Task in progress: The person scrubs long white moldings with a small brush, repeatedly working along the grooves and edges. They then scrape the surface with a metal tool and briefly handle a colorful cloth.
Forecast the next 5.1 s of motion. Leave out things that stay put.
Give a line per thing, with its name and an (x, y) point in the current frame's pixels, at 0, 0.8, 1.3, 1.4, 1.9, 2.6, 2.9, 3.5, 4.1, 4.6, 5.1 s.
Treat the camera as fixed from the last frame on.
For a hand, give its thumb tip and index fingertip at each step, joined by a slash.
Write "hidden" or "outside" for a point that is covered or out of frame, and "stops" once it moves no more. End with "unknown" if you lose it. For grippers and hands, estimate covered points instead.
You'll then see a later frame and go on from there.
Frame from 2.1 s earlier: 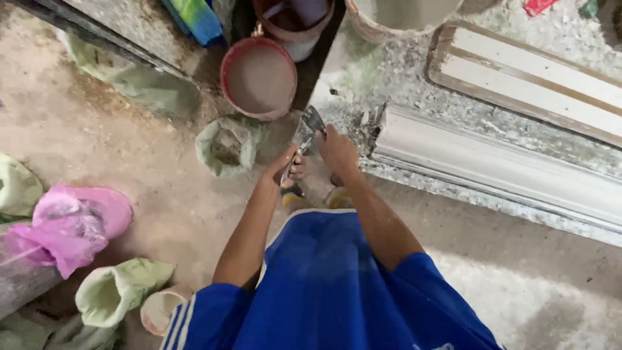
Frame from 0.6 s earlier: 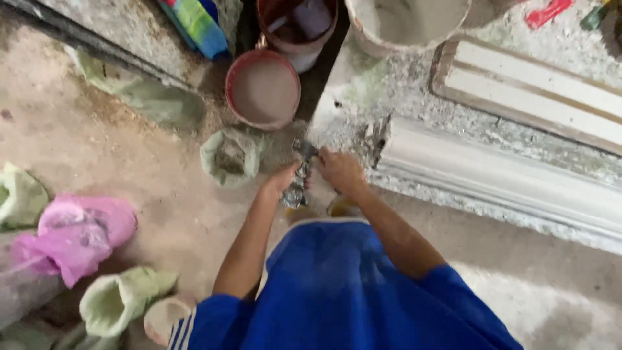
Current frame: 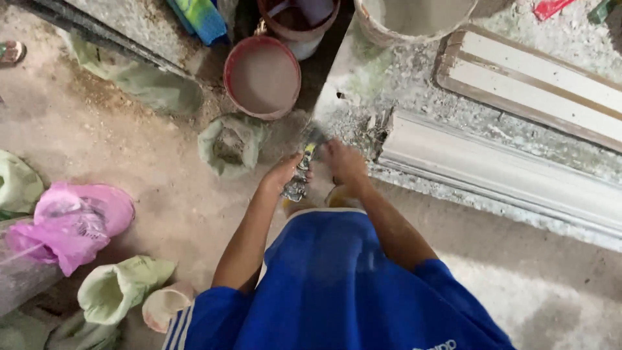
metal scraper with yellow and black handle: (303, 167) (306, 160) (308, 131) (306, 133) (306, 153) (321, 163) (318, 164) (316, 165) (311, 168) (313, 167) (254, 171)
dark-bladed putty knife with reddish handle: (320, 140) (349, 121) (362, 125) (349, 129) (324, 143) (345, 139) (358, 133) (342, 140) (332, 150) (337, 132) (296, 142)
left hand: (315, 152)/(317, 160) (308, 141)/(314, 150) (313, 126)/(296, 117) (311, 134)/(296, 123) (302, 154)/(297, 148) (315, 173)/(310, 164) (316, 176)/(311, 167) (313, 170)/(314, 174) (310, 170)/(311, 174) (310, 172)/(312, 177) (252, 185)/(256, 190)
right hand: (327, 154)/(332, 156) (353, 136)/(356, 146) (358, 144)/(359, 152) (345, 149)/(348, 155) (326, 159)/(331, 158) (347, 162)/(352, 162) (355, 158)/(361, 159) (341, 163)/(344, 162) (341, 167)/(342, 164) (338, 151)/(341, 149) (313, 165)/(312, 155)

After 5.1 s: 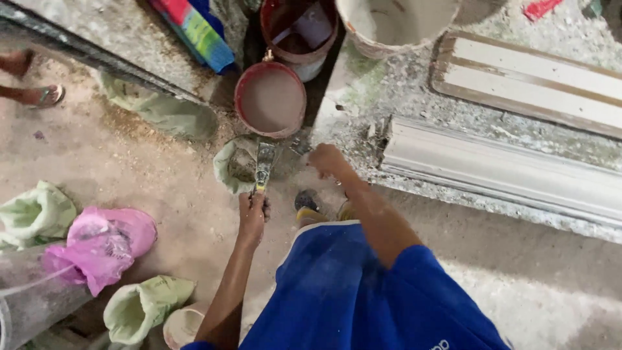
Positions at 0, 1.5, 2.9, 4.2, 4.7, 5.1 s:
metal scraper with yellow and black handle: (262, 177) (363, 170) hidden hidden hidden hidden
dark-bladed putty knife with reddish handle: (303, 150) (378, 157) (580, 15) stops
white plaster-coated bucket: (397, 21) (397, 21) outside outside stops
blue multicolored cloth: (197, 31) (197, 31) (197, 31) (197, 31) (197, 31) outside
left hand: (261, 190)/(265, 195) (358, 195)/(356, 175) (393, 48)/(380, 55) outside (253, 53)/(236, 67) outside
right hand: (322, 171)/(320, 162) (364, 168)/(367, 171) (599, 48)/(586, 55) outside/(620, 178) (566, 145)/(546, 148) (319, 64)/(320, 57)

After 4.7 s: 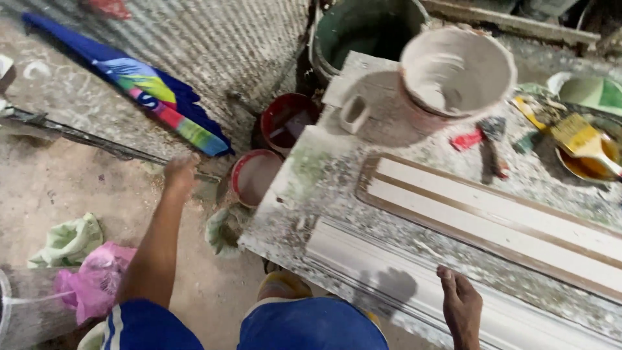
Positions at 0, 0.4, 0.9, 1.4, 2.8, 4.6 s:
blue multicolored cloth: (146, 92) (151, 81) (158, 121) (166, 102) (163, 127) (205, 139)
left hand: (198, 155)/(188, 162) (170, 111)/(175, 114) (150, 105)/(166, 113) (175, 90)/(192, 97) (176, 136)/(150, 139) (256, 256)/(252, 252)
right hand: (445, 271)/(438, 270) (224, 171)/(234, 164) (176, 106)/(191, 102) (170, 101)/(184, 97) (133, 127)/(152, 133) outside

